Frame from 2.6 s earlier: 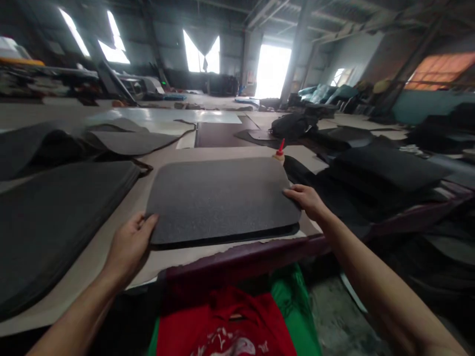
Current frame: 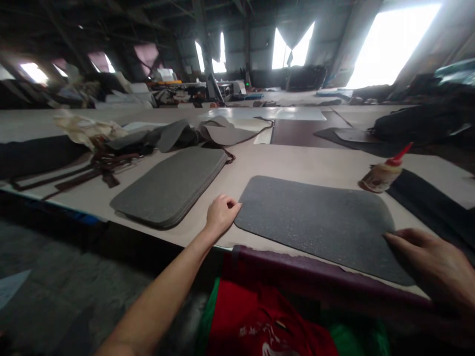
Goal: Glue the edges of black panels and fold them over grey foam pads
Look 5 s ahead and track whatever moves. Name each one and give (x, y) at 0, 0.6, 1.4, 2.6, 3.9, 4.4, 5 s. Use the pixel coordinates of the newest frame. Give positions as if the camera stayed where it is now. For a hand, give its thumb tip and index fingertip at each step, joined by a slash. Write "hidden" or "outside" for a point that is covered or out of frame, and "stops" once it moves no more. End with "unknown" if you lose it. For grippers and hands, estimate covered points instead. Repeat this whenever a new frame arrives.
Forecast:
grey foam pad with black panel backing: (315, 222) (315, 218) (305, 217) (305, 217) (308, 179) (282, 178) (285, 145)
left hand: (239, 204)/(236, 210) (258, 196)/(258, 192) (264, 193)/(256, 182) (273, 197)/(270, 185) (224, 148)/(226, 151) (252, 155)/(246, 160) (250, 134)/(247, 120)

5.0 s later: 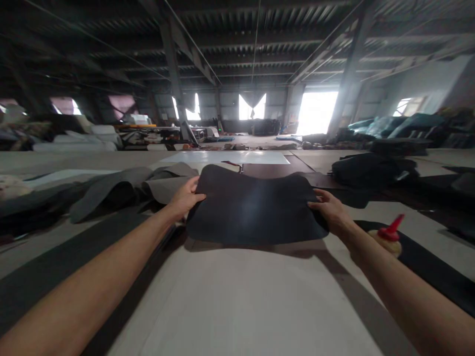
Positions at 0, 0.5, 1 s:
left hand: (208, 197)/(204, 177) (212, 206)/(207, 203) (212, 208)/(206, 203)
right hand: (306, 203)/(309, 190) (297, 210)/(303, 207) (299, 210)/(303, 206)

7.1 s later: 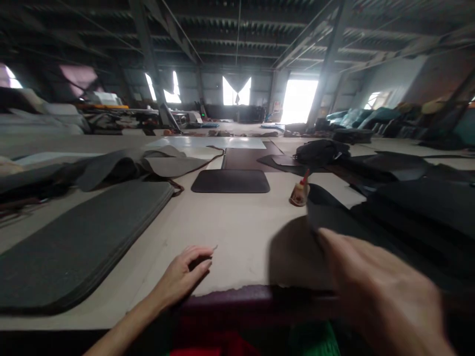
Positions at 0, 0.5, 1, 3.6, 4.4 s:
black rounded panel: hidden (271, 261) (242, 263) (242, 263) (248, 260)
left hand: (210, 259)/(214, 254) (209, 244)/(207, 227) (189, 200)/(190, 196) (198, 186)/(193, 184) (208, 318)/(213, 264)

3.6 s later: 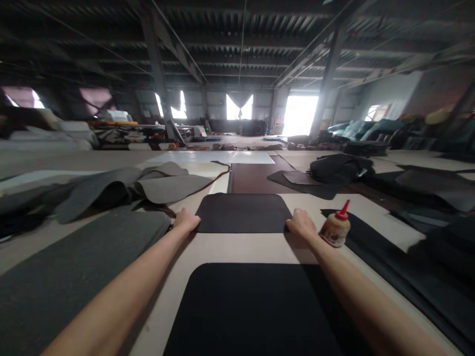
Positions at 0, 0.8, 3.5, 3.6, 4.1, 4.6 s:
black rounded panel: (256, 316) (270, 331) outside stops
glue bottle with red nozzle: (335, 228) (335, 228) hidden (289, 287) outside outside
left hand: (202, 215)/(196, 212) outside outside outside outside outside
right hand: (292, 222)/(293, 216) outside/(391, 340) unknown

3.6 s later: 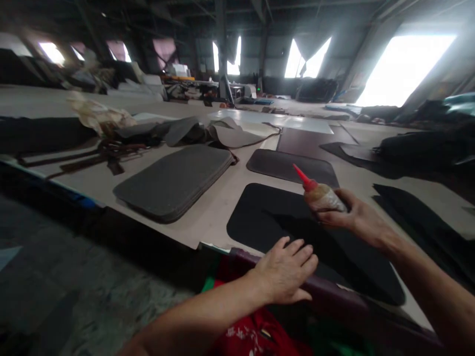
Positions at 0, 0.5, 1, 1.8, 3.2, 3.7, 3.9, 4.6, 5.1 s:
glue bottle with red nozzle: (322, 199) (280, 215) (269, 219) (268, 182) (408, 210) (463, 265) outside (342, 252) (272, 217)
left hand: (316, 299)/(317, 257) (315, 295)/(317, 258) (316, 294)/(318, 257) (318, 296)/(317, 258) (311, 294)/(317, 256) (311, 292)/(316, 256) (308, 289)/(316, 256) (232, 211)/(237, 209) (225, 213)/(233, 207)
right hand: (322, 213)/(323, 198) (283, 219)/(285, 203) (268, 225)/(271, 211) (265, 186)/(268, 178) (402, 209)/(409, 201) (453, 271)/(459, 250) outside (345, 258)/(346, 240) (274, 222)/(275, 208)

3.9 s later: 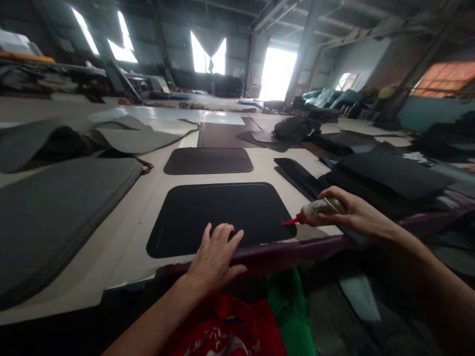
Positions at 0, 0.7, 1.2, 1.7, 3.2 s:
glue bottle with red nozzle: (318, 212) (250, 222) (190, 219) (191, 203) (274, 175)
left hand: (243, 264)/(243, 233) (144, 233)/(154, 226) (138, 237)/(150, 226) (141, 235)/(153, 220) (141, 241)/(157, 221)
right hand: (315, 217)/(317, 202) (253, 226)/(253, 212) (193, 223)/(192, 209) (191, 205)/(194, 193) (281, 171)/(274, 173)

